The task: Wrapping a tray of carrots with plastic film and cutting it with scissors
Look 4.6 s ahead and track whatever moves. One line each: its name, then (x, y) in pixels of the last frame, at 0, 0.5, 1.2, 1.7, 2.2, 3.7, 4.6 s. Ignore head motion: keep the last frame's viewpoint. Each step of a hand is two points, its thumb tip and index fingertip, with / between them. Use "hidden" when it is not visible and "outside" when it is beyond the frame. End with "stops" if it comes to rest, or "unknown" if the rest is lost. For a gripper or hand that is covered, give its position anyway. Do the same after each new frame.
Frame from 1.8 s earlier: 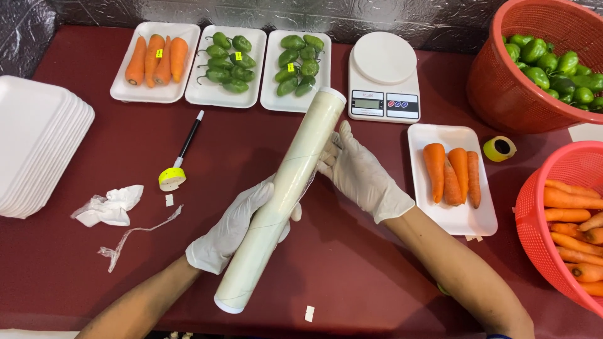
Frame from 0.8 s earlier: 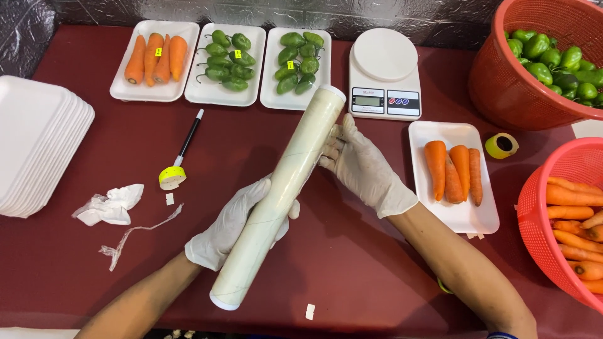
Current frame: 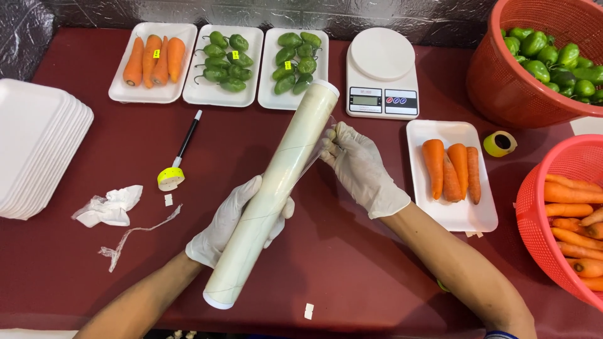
roll of clear plastic film: (273, 193) (271, 182) (274, 181) (258, 164) (255, 166) (249, 168) (211, 153)
left hand: (262, 180)/(291, 184) (260, 172)/(287, 165) (273, 175)/(282, 153) (247, 164)/(252, 135) (245, 166)/(248, 135) (266, 178)/(247, 144) (213, 170)/(227, 150)
right hand: (338, 124)/(332, 131) (315, 140)/(299, 158) (294, 165)/(291, 178) (280, 184)/(277, 190) (269, 207)/(270, 201) (287, 196)/(284, 194) (271, 213)/(273, 211)

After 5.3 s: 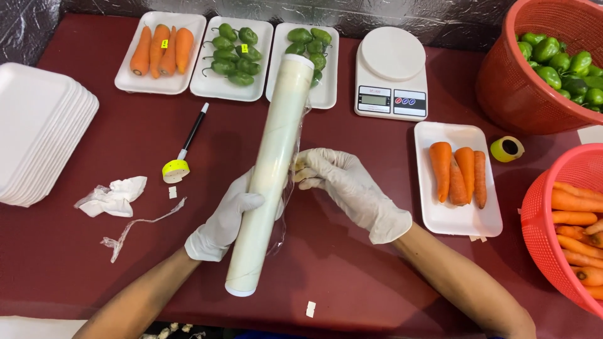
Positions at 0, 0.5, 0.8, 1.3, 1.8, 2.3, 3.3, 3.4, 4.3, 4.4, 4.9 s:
roll of clear plastic film: (269, 175) (267, 174) (263, 173) (276, 193) (278, 195) (271, 188) (279, 188) (279, 188) (279, 186) stops
left hand: (265, 198)/(281, 180) (282, 199)/(277, 162) (269, 190)/(272, 175) (283, 221)/(288, 206) (277, 212)/(297, 197) (275, 210)/(290, 193) (288, 204)/(290, 193) (291, 205)/(291, 192) (292, 202)/(288, 188) (290, 201)/(286, 188) (292, 191)/(290, 181)
right hand: (306, 152)/(293, 164) (308, 152)/(305, 164) (308, 151)/(302, 165) (353, 122)/(314, 128) (344, 128)/(330, 136) (352, 125)/(352, 135) (325, 143)/(319, 158) (325, 142)/(319, 158) (340, 134)/(332, 143) (344, 131)/(337, 144) (354, 128)/(337, 139)

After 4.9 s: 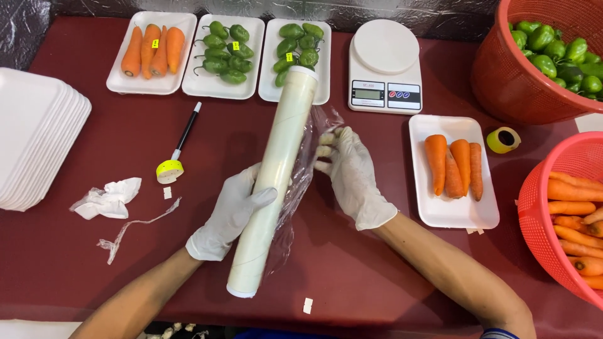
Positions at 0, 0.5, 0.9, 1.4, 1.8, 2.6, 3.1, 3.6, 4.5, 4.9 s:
roll of clear plastic film: (272, 181) (264, 173) (253, 168) (251, 168) (242, 156) (215, 160) (186, 154) (174, 170) (348, 139) (282, 185)
left hand: (283, 189)/(282, 178) (276, 180)/(275, 166) (261, 167)/(262, 147) (250, 152)/(255, 144) (256, 160)/(248, 143) (195, 130)/(229, 127) (178, 122)/(207, 121) (175, 132)/(207, 124) (379, 99)/(374, 109) (306, 161)/(297, 154)
right hand: (345, 123)/(329, 135) (294, 163)/(292, 178) (316, 154)/(311, 166) (328, 144)/(323, 156) (334, 138)/(326, 152) (346, 127)/(340, 139) (345, 126)/(339, 137) (340, 129)/(336, 129) (551, 52)/(530, 13) (401, 126)/(390, 118)

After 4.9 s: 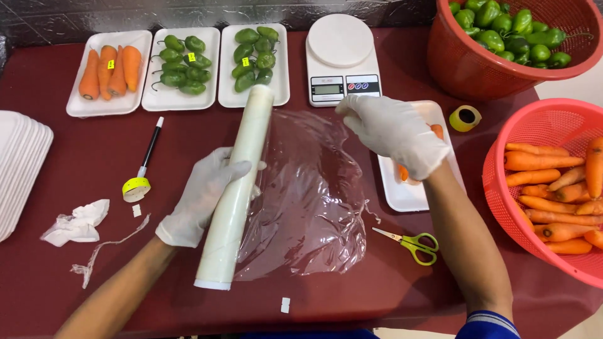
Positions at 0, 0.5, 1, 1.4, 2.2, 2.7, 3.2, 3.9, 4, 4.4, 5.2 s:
roll of clear plastic film: (236, 187) (223, 196) (225, 196) (218, 192) (215, 194) (215, 194) (215, 194) (211, 197) (212, 196) (211, 196) (193, 197)
left hand: (255, 161)/(251, 156) (244, 179)/(235, 170) (236, 181)/(223, 168) (227, 179)/(212, 165) (222, 185)/(206, 170) (222, 182)/(203, 166) (221, 181)/(204, 167) (219, 184)/(198, 168) (218, 184)/(198, 168) (216, 184)/(196, 167) (199, 194)/(206, 160)
right hand: (352, 116)/(342, 109) (319, 139)/(315, 136) (311, 205)/(313, 130) (323, 216)/(313, 131) (305, 133)/(315, 125) (292, 222)/(290, 165) (321, 269)/(294, 179) (299, 205)/(291, 134) (272, 201)/(271, 125) (235, 208)/(233, 131) (238, 209)/(237, 133)

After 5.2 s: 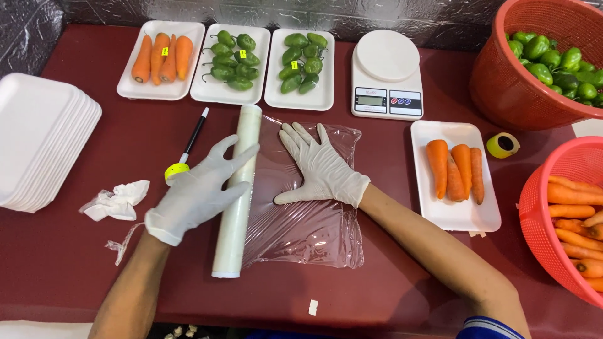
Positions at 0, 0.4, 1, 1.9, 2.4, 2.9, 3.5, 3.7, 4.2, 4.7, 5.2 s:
roll of clear plastic film: (238, 190) (226, 190) (209, 189) stops
left hand: (245, 188)/(254, 156) (234, 193)/(239, 158) (206, 190)/(205, 155) stops
right hand: (276, 207)/(282, 134) (275, 206)/(281, 134) (277, 206)/(281, 133) (348, 134)/(337, 128) (353, 138)/(347, 130) (333, 259)/(336, 168) (341, 250)/(341, 169) (342, 227)/(352, 156) (343, 221)/(347, 155) (339, 196)/(347, 135) (332, 200)/(342, 125)

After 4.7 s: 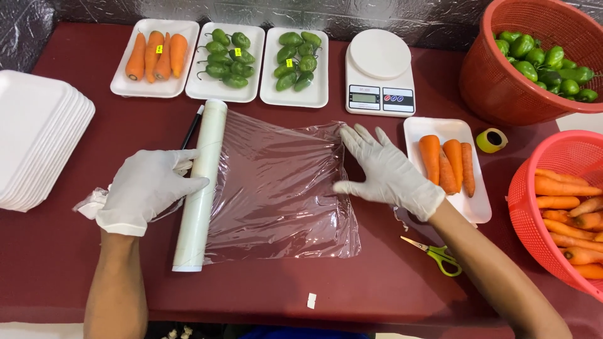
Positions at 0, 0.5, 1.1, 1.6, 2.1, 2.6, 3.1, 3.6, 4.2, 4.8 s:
white foam tray of four carrots, unlabelled: (447, 169) (447, 169) (447, 169) (447, 169) (445, 170) (443, 169) (428, 172) (314, 179) (295, 181) (295, 180)
left hand: (201, 180)/(198, 152) (201, 181)/(199, 152) (201, 180)/(197, 151) (198, 172)/(190, 147) (299, 183)/(309, 162) (404, 171)/(397, 173) (384, 173)/(385, 175) (273, 186)/(274, 184) (253, 189)/(253, 185) (254, 190)/(254, 185)
right hand: (333, 190)/(341, 130) (327, 195)/(336, 120) (333, 192)/(337, 121) (386, 136)/(391, 110) (474, 193)/(486, 173) (475, 167)/(482, 146) (465, 176)/(465, 146) (348, 179)/(355, 142) (328, 180)/(335, 145) (328, 180)/(335, 148)

